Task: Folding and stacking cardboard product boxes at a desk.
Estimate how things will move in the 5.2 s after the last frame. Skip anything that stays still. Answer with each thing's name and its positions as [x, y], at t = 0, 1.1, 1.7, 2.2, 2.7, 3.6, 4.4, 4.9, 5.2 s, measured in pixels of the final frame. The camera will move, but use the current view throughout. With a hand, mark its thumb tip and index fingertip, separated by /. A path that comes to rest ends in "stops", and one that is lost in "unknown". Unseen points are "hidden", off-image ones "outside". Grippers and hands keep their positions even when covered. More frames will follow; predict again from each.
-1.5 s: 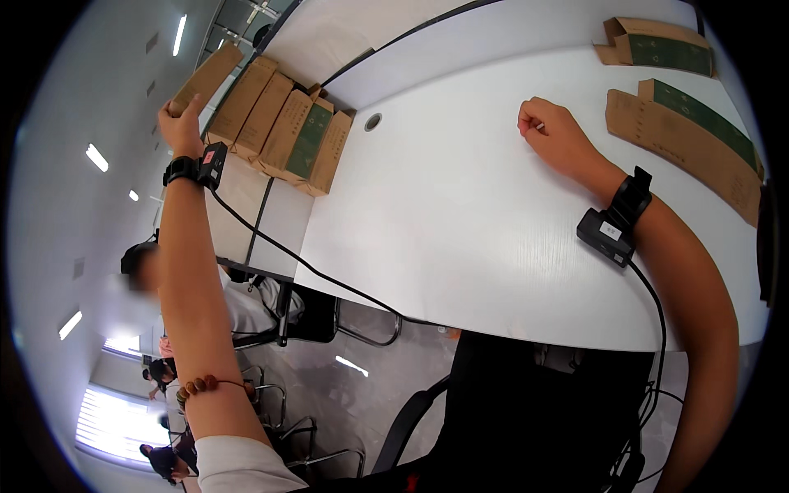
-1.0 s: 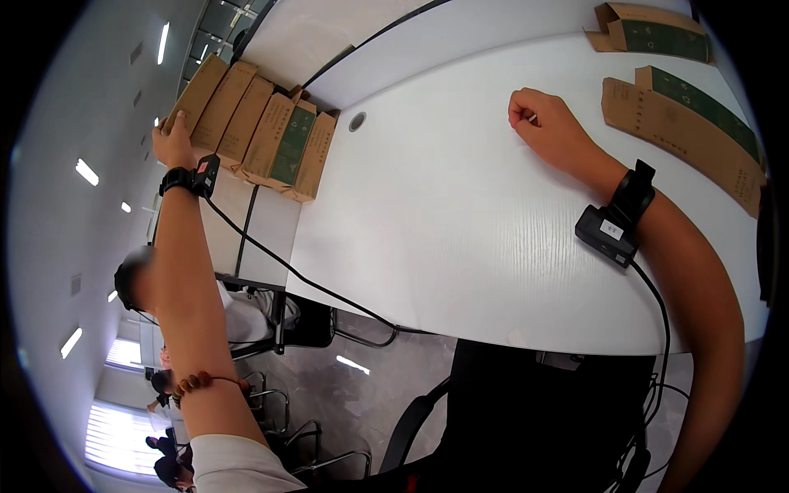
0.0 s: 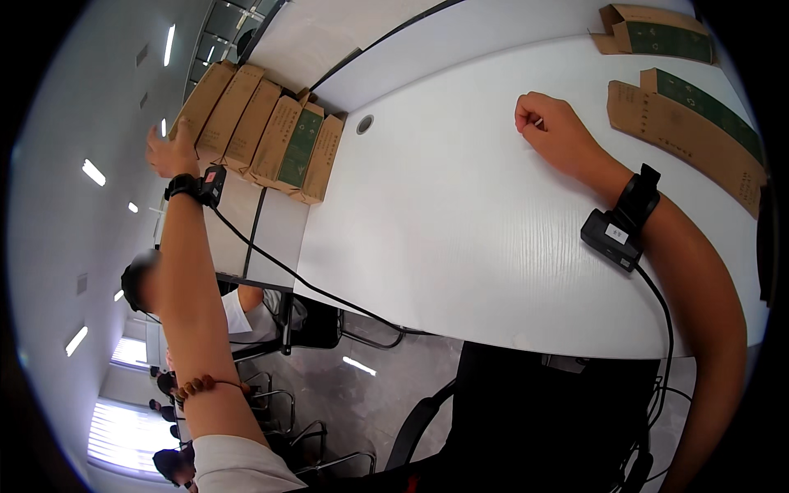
brown cardboard product box: [203, 99] [238, 137] stops
left hand: [178, 121]/[154, 128] [501, 76]/[507, 75] [493, 78]/[498, 94] [492, 74]/[496, 92] [487, 77]/[494, 102] [487, 80]/[494, 102] [506, 76]/[508, 93] [525, 87]/[515, 89] [531, 95]/[522, 91]
right hand: [525, 123]/[529, 125] [517, 114]/[514, 110] [521, 78]/[538, 92] [529, 81]/[548, 98] [525, 80]/[541, 94] [519, 72]/[533, 87] [528, 69]/[541, 84] [523, 69]/[536, 80] [513, 63]/[526, 71]

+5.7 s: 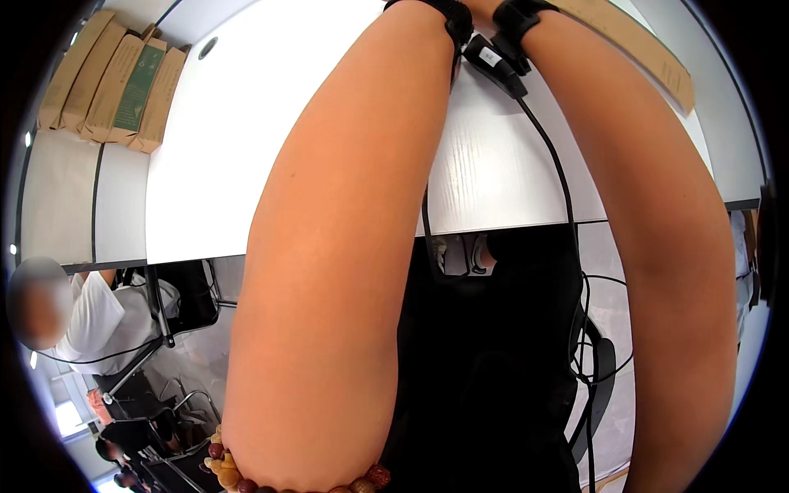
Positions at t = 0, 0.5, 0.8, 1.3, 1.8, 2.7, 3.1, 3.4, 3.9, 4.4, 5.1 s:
brown cardboard box with green panel: [629, 35] [629, 35] [629, 35] [629, 35] [629, 35] [629, 35] [629, 35] [629, 35] [629, 35] [629, 35] outside
left hand: outside [412, 6]/[413, 12] outside/[396, 8] outside/[392, 4] outside/[394, 0] [403, 1]/[392, 8] outside/[388, 10] outside/[390, 13] outside/[380, 15] outside/[386, 15] outside
right hand: outside outside outside outside/[433, 0] outside outside outside outside outside outside outside

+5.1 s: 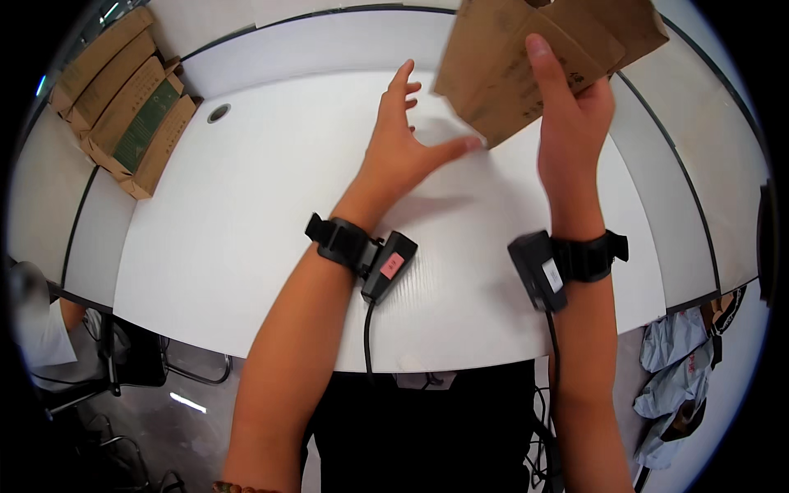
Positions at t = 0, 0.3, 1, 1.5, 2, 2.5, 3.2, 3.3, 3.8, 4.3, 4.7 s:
brown cardboard box with green panel: [536, 55] [447, 54] [464, 69] [386, 81] [429, 89] [431, 95] [440, 96] [444, 94] [444, 94] [438, 96] [436, 94]
left hand: [474, 144]/[405, 66] [463, 150]/[377, 41] [382, 95]/[384, 79] [356, 68]/[321, 72] [446, 141]/[393, 79] [410, 111]/[404, 84] [406, 84]/[388, 74] [408, 92]/[400, 80] [403, 103]/[418, 89] [432, 132]/[432, 73] [424, 123]/[431, 92]
right hand: [518, 41]/[521, 32] [445, 90]/[449, 48] [512, 67]/[454, 57] [433, 95]/[410, 94] [475, 107]/[451, 76] [439, 134]/[434, 78] [443, 115]/[445, 91] [452, 111]/[457, 90] [466, 113]/[455, 82] [456, 113]/[449, 87] [458, 113]/[456, 91]

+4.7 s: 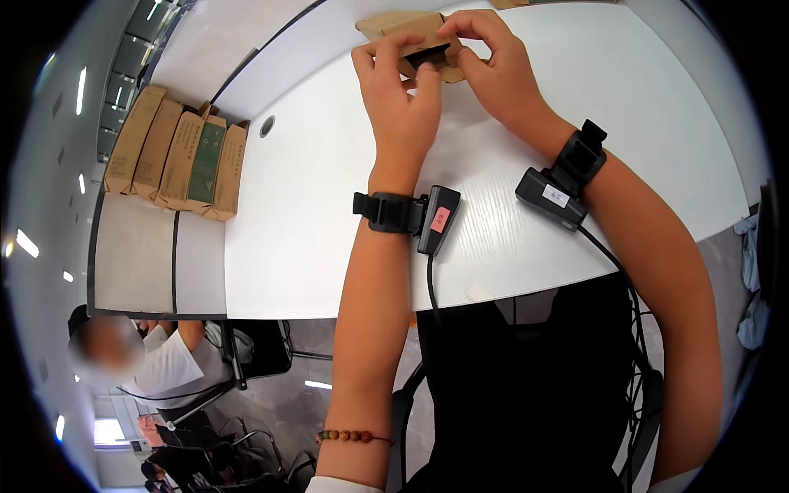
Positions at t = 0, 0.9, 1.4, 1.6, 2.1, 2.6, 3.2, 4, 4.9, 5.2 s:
brown cardboard box with green panel: [412, 39] [413, 34] [408, 39] [408, 37] [416, 37] [418, 34] [417, 30] [401, 39] [422, 47] [430, 46]
left hand: [428, 65]/[419, 36] [426, 72]/[409, 31] [427, 65]/[409, 43] [416, 53]/[398, 45] [406, 68]/[402, 43] [409, 55]/[407, 44] [425, 56]/[419, 55] [407, 57]/[374, 63] [426, 78]/[397, 30] [443, 77]/[412, 30]
right hand: [456, 43]/[442, 25] [449, 57]/[432, 9] [455, 64]/[425, 17] [452, 61]/[420, 19] [445, 51]/[424, 16] [450, 54]/[436, 12] [450, 54]/[436, 14] [437, 62]/[415, 22] [460, 53]/[429, 7] [449, 63]/[437, 2]

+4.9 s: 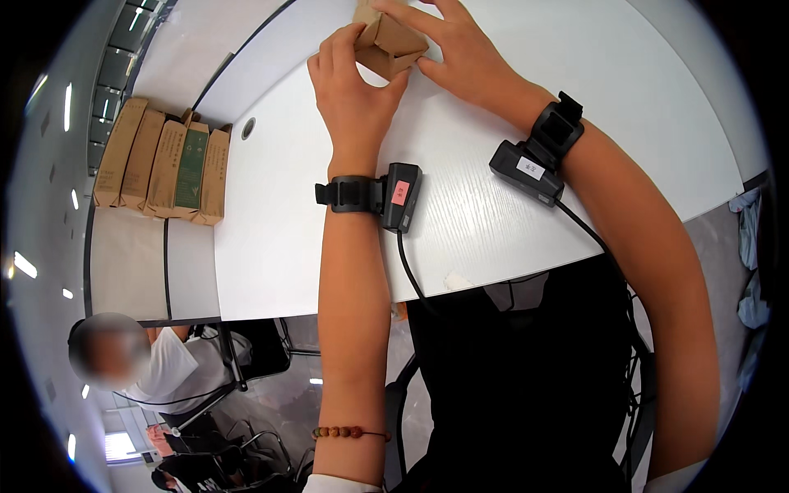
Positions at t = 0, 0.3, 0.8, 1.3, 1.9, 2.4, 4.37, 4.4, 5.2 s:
brown cardboard box with green panel: [388, 37] [396, 35] [405, 26] [392, 26] [398, 39] [395, 36] [386, 40] [385, 35] [372, 47]
left hand: [397, 68]/[362, 22] [413, 65]/[376, 22] [380, 59]/[393, 15] [363, 54]/[359, 18] [363, 59]/[367, 42] [355, 55]/[372, 25] [357, 60]/[350, 38] [359, 59]/[350, 33] [370, 77]/[327, 76]
right hand: [428, 40]/outside [417, 51]/outside [426, 44]/outside [428, 31]/outside [431, 50]/[373, 6] [429, 46]/[381, 1] [421, 53]/[378, 11] [422, 51]/[381, 6] [439, 58]/[419, 10]

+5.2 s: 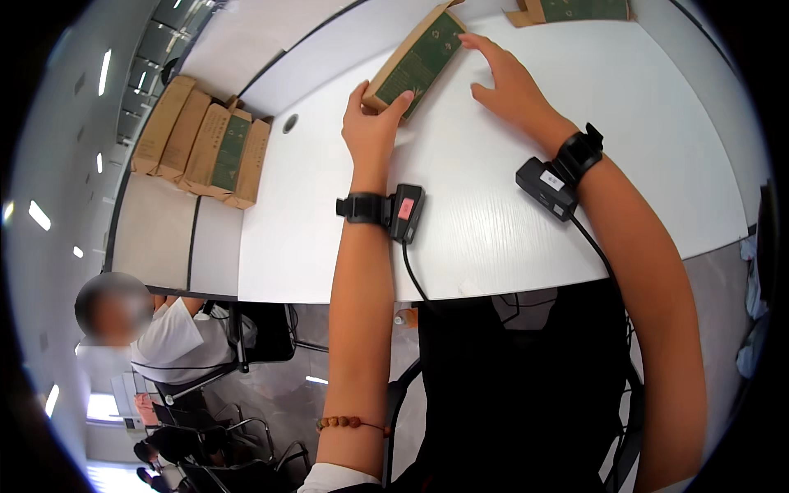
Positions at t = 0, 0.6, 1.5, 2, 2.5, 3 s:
brown cardboard box with green panel: [415, 62] [102, 101] [142, 113] [133, 122] hidden hidden
left hand: [411, 90]/[370, 83] [105, 126]/[91, 140] [130, 131]/[99, 156] [415, 86]/[383, 61] [407, 83]/[393, 69] [416, 80]/[403, 69]
right hand: [476, 80]/[462, 32] [485, 83]/[467, 53] [484, 89]/[476, 80] [487, 68]/[475, 48] [512, 43]/[511, 15] outside

